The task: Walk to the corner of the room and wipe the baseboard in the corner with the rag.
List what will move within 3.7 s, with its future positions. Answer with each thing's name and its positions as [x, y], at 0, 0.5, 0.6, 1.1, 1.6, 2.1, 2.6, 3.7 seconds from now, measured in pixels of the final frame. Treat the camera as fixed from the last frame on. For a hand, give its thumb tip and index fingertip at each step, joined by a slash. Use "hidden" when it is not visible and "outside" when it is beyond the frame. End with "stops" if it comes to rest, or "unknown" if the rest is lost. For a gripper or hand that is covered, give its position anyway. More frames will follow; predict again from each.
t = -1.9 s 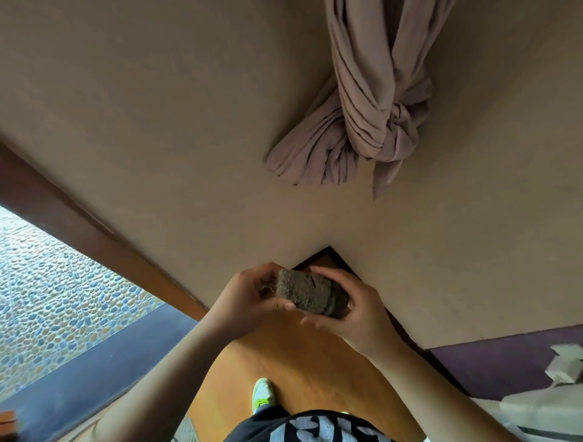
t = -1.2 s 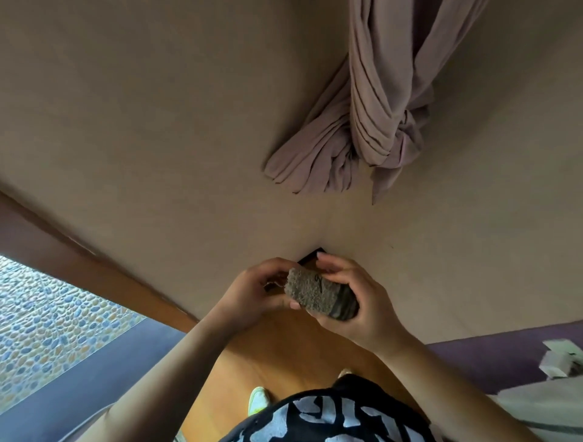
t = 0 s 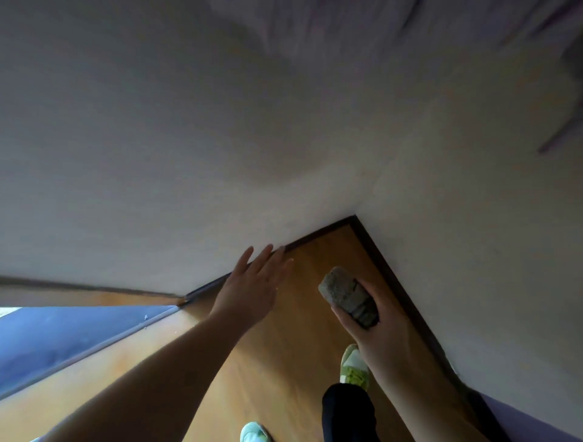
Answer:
gray rag: [348, 296] [335, 277] [335, 272] [341, 243] [349, 231] [327, 240] [273, 265] [333, 228]
left hand: [277, 285]/[289, 253] [272, 285]/[284, 267] [274, 281]/[284, 263] [298, 260]/[305, 241] [300, 241]/[313, 225] [296, 241]/[312, 224] stops
right hand: [332, 313]/[349, 283] [326, 285]/[339, 267] [327, 278]/[340, 262] [333, 246]/[342, 238] [344, 233]/[348, 235] [322, 244]/[326, 242] [269, 268]/[275, 265] [328, 233]/[338, 224]

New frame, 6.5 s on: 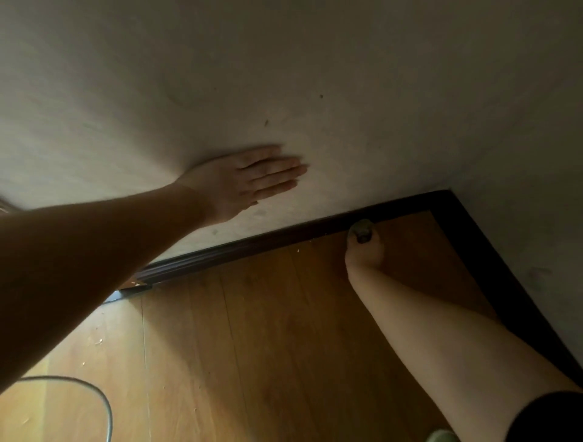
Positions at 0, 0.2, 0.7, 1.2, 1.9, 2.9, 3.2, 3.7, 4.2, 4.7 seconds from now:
gray rag: [362, 231] [334, 238] [221, 269] [323, 227] [146, 274] [245, 261] [153, 287] [189, 276] [80, 317] [272, 261]
left hand: [264, 204]/[297, 180] [219, 201]/[255, 171] [209, 211]/[224, 177] [206, 220]/[222, 188] [112, 219]/[123, 189] [122, 229]/[118, 190] [118, 232]/[122, 195] [117, 232]/[126, 196] [116, 232]/[123, 194] [191, 237]/[214, 204]
right hand: [352, 231]/[371, 226] [325, 243]/[343, 234] [214, 276]/[223, 257] [312, 227]/[330, 220] [137, 282]/[155, 264] [229, 270]/[256, 256] [136, 294]/[163, 278] [174, 287]/[194, 264] [71, 328]/[74, 306] [264, 266]/[272, 250]

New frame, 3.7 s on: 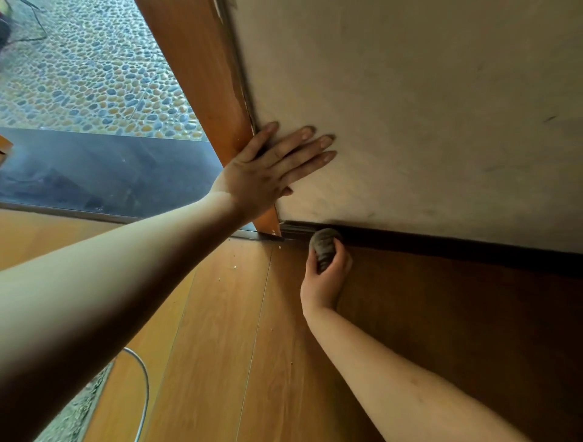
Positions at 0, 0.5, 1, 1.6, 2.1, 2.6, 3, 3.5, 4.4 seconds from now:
gray rag: [324, 247] [236, 245] [412, 267] outside outside outside outside outside outside
left hand: [292, 185]/[328, 155] [291, 185]/[329, 153] [360, 214]/[416, 190] outside outside outside outside outside outside
right hand: [310, 251]/[332, 238] [230, 251]/[234, 234] [404, 269]/[414, 256] outside outside outside outside outside outside

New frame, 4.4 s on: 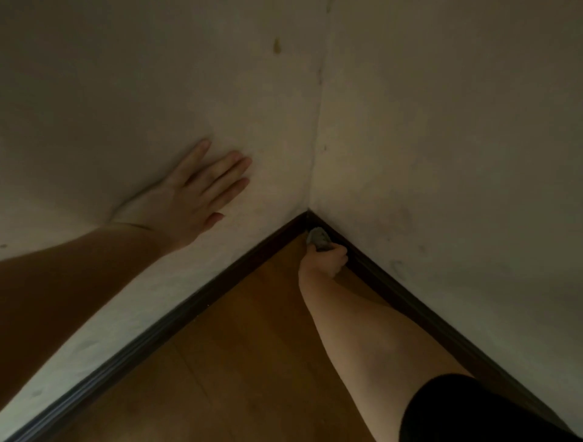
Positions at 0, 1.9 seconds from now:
gray rag: [318, 240] [475, 361]
left hand: [225, 216]/[249, 173] [468, 273]/outside
right hand: [312, 246]/[326, 245] [463, 361]/[489, 371]

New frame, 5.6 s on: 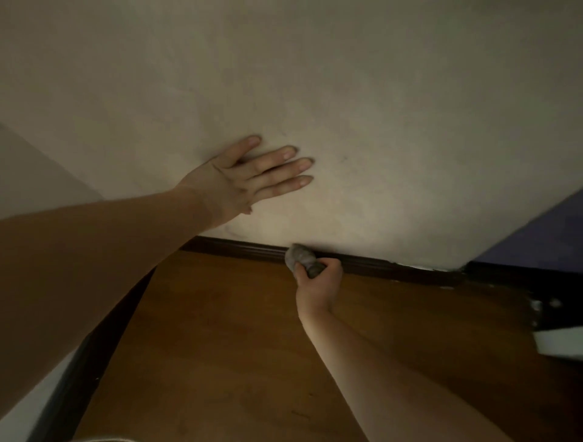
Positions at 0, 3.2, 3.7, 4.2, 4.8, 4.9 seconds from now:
gray rag: [303, 260] [471, 287] [484, 289] [527, 397] hidden outside
right hand: [300, 261]/[314, 262] [469, 287]/[472, 285] [490, 285]/[489, 276] [526, 383]/[509, 357] unknown

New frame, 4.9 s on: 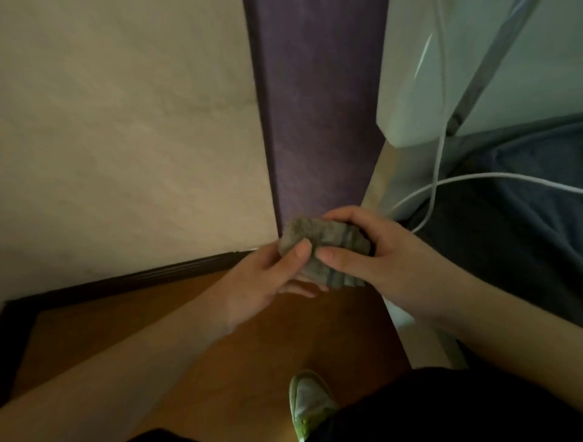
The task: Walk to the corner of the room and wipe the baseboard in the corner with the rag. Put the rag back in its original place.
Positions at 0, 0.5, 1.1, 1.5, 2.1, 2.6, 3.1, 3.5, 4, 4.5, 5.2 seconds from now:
gray rag: [324, 251] [340, 252] outside hidden hidden hidden hidden hidden hidden hidden hidden
left hand: [317, 246]/[327, 253] [334, 265]/[341, 244] outside unknown
right hand: [319, 252]/[316, 230] [349, 238]/[332, 224] outside/[133, 391] unknown

